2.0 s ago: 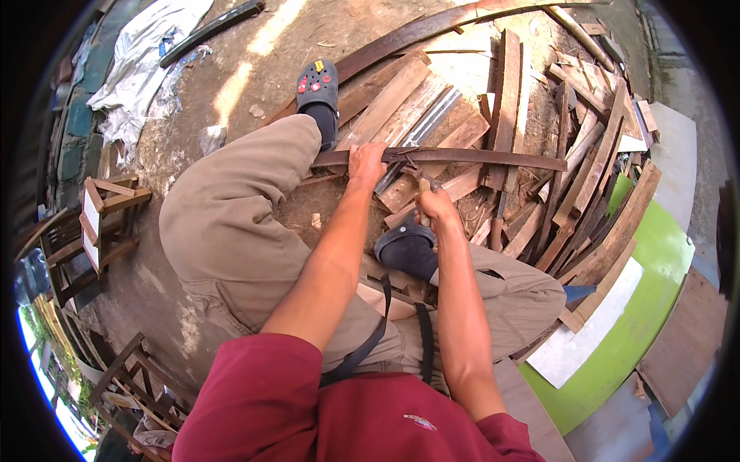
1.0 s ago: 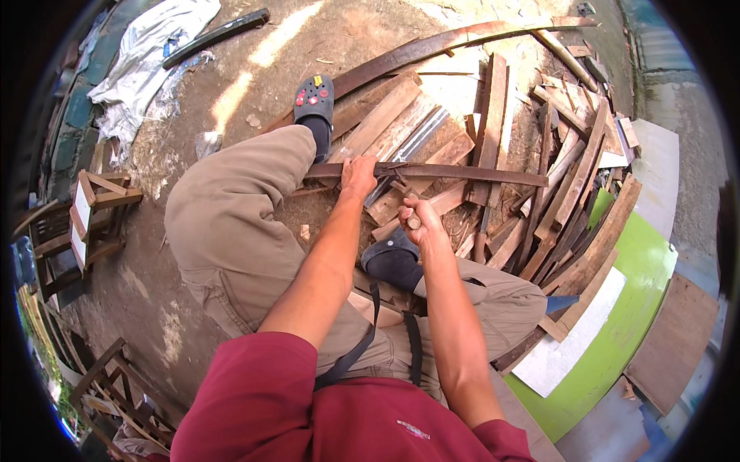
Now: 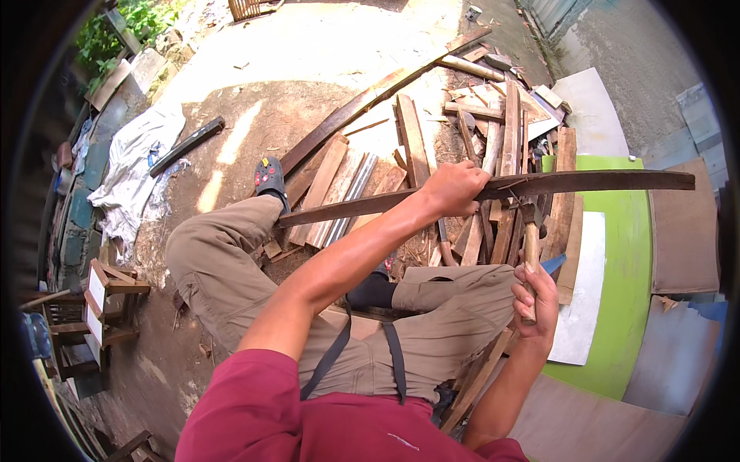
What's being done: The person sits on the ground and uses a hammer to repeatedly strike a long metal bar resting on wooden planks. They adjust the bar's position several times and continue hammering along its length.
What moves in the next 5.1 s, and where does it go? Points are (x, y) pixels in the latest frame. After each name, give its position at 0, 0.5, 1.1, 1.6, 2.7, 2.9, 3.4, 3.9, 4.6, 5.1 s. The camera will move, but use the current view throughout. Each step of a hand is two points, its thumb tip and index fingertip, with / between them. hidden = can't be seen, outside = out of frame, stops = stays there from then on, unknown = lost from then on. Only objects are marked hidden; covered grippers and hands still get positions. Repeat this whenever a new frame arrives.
claw hammer with wooden handle: (531, 245) (526, 247) (434, 162) (364, 149) (362, 220) (369, 205) (394, 184) (385, 195) (376, 195) (392, 196)
long dark narrow bar: (491, 188) (507, 171) (410, 75) (327, 29) (376, 117) (387, 119) (390, 213) (390, 208) (392, 189) (385, 216)
left hand: (470, 198)/(477, 183) (489, 168)/(492, 159) (399, 69)/(411, 70) (341, 56)/(347, 52) (369, 134)/(382, 140) (380, 120)/(397, 123) (343, 232)/(335, 226) (390, 265)/(372, 254) (395, 271)/(377, 255) (390, 264)/(380, 248)
right hand: (529, 268)/(524, 256) (532, 267)/(518, 252) (426, 172)/(427, 173) (354, 174)/(354, 163) (352, 224)/(355, 233) (363, 208)/(365, 217) (390, 177)/(391, 182) (382, 199)/(383, 203) (379, 196)/(378, 202) (394, 202)/(394, 207)

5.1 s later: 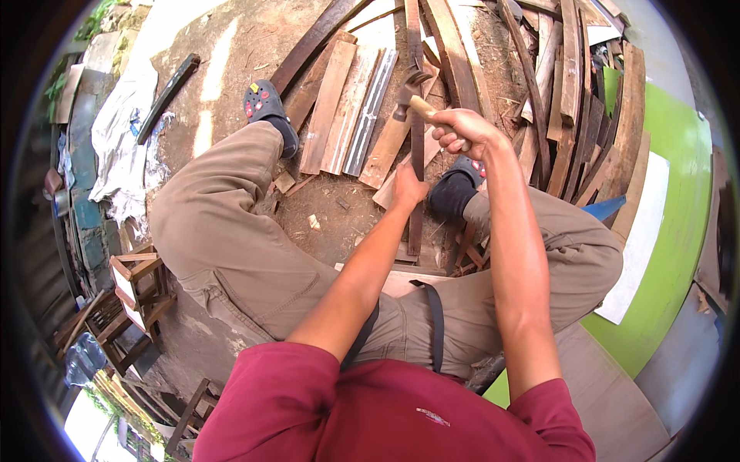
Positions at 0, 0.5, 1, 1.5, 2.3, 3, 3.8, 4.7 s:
claw hammer with wooden handle: (424, 110) (466, 155) (457, 161) (485, 184) (476, 190) (467, 193) (468, 194) (563, 186)
long dark narrow bar: (416, 125) (401, 114) (420, 101) (415, 94) (414, 85) (409, 89) (417, 98) (412, 81)
left hand: (426, 183)/(413, 163) (407, 195)/(392, 182) (397, 183)/(379, 174) (412, 193)/(396, 176) (423, 187)/(398, 168) (403, 218)/(399, 205) (416, 207)/(403, 194) (387, 142)/(383, 142)
right hand: (429, 118)/(429, 123) (464, 158)/(467, 164) (455, 161)/(459, 170) (482, 179)/(481, 183) (480, 200)/(470, 199) (473, 194)/(460, 197) (471, 193)/(463, 197) (579, 196)/(573, 197)

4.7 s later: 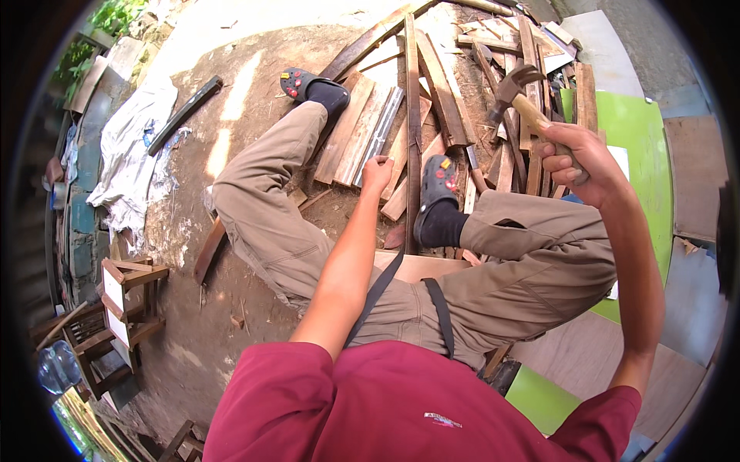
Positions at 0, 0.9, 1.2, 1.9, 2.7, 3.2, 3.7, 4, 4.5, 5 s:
claw hammer with wooden handle: (532, 115) (470, 195) (466, 234) (459, 248) (468, 240) (467, 238) (465, 237) (456, 242) (526, 212) (624, 163)
broken tapered wood piece: hidden (454, 211) (454, 211) (454, 211) (457, 182) (507, 136) (497, 82) outside outside (392, 135)
left hand: (392, 160)/(387, 162) (408, 69)/(412, 78) (500, 3)/(496, 11) (463, 129)/(457, 118) (456, 124)/(447, 113) (494, 129)/(473, 110) (472, 39)/(464, 43) outside outside (356, 127)/(359, 129)
right hand: (544, 124)/(542, 131) (466, 204)/(467, 209) (458, 250)/(467, 244) (460, 257)/(462, 259) (440, 193)/(462, 189) (480, 147)/(491, 144) (454, 228)/(464, 232) (441, 250)/(455, 242) (452, 212)/(462, 208) (617, 165)/(617, 169)

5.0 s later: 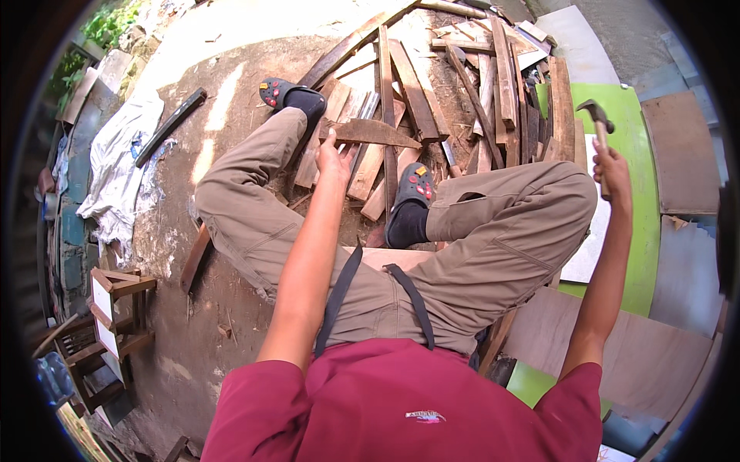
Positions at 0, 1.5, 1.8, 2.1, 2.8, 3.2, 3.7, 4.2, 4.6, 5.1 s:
claw hammer with wooden handle: (601, 141) (437, 197) (437, 200) (436, 197) (425, 188) (409, 176) (425, 204) (427, 204) (421, 206) (405, 204)
long dark narrow bar: (387, 115) (391, 126) (392, 127) (397, 140) stops
broken tapered wood piece: (368, 133) (378, 166) (378, 166) (378, 166) (378, 166) (378, 166) (378, 171) (373, 184) (372, 185) (369, 179)
left hand: (334, 129)/(338, 132) (394, 206)/(378, 205) (399, 207)/(388, 201) (406, 195)/(388, 194) (293, 200)/(277, 209) (298, 194)/(280, 200) (366, 158)/(346, 145) (396, 198)/(384, 177) (366, 186)/(349, 182) (386, 200)/(374, 168)
right hand: (594, 144)/(595, 149) (437, 208)/(433, 199) (440, 215)/(436, 204) (436, 212)/(433, 203) (426, 211)/(427, 203) (410, 197)/(413, 192) (420, 203)/(419, 196) (421, 203)/(421, 196) (414, 202)/(413, 197) (400, 210)/(398, 202)

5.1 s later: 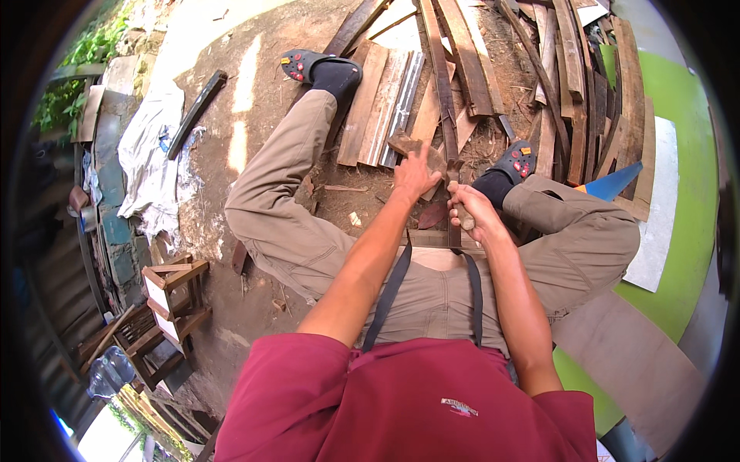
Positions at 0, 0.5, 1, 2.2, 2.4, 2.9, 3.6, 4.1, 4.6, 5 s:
claw hammer with wooden handle: (457, 196) (471, 193) (467, 192) (476, 131) (482, 133) (482, 112) (467, 91) (487, 106) (536, 162) (504, 164)
broken tapered wood piece: (416, 154) (406, 165) (397, 148) (383, 167) stops
left hand: (436, 177)/(422, 142) (423, 195)/(412, 183) (417, 149)/(396, 131) (467, 188)/(442, 168) (466, 192)/(443, 172) (465, 190)/(443, 171) (464, 191)/(444, 171) (466, 194)/(444, 173) (458, 179)/(439, 159) (461, 174)/(463, 173)
right hand: (452, 198)/(449, 188) (464, 190)/(462, 182) (462, 184)/(457, 178) (471, 107)/(473, 117) (478, 107)/(480, 115) (472, 92)/(475, 102) (447, 66)/(459, 77) (483, 76)/(491, 91) (540, 138)/(545, 160) (494, 143)/(502, 159)

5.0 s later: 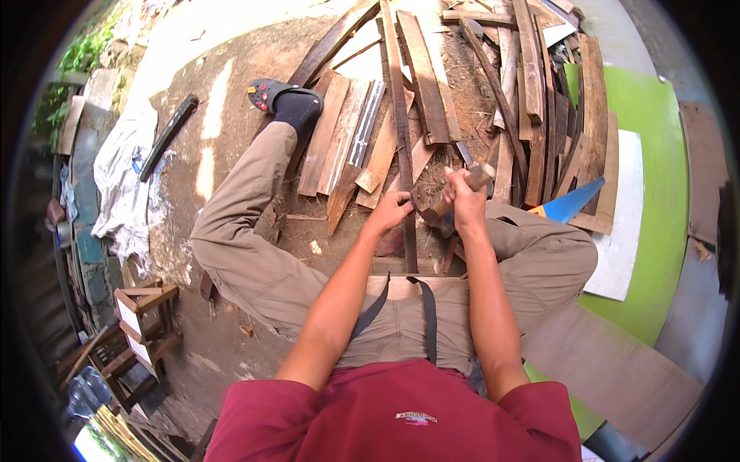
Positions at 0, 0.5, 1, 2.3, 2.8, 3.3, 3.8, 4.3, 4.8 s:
claw hammer with wooden handle: (456, 193) (460, 185) (428, 171) (401, 148) (412, 141) (424, 130) (418, 137) (436, 172) (457, 221)
left hand: (417, 203)/(419, 202) (385, 181)/(373, 170) (398, 213)/(390, 207) (426, 217)/(407, 205) (427, 216)/(406, 206) (429, 219)/(405, 209) (427, 220)/(404, 209) (396, 203)/(370, 191) (367, 188)/(349, 169)
right hand: (446, 173)/(454, 188) (446, 166)/(448, 184) (427, 139)/(424, 156) (413, 111)/(417, 120) (417, 97)/(425, 102) (414, 95)/(424, 94) (403, 110)/(418, 111) (430, 148)/(441, 160) (450, 195)/(454, 212)

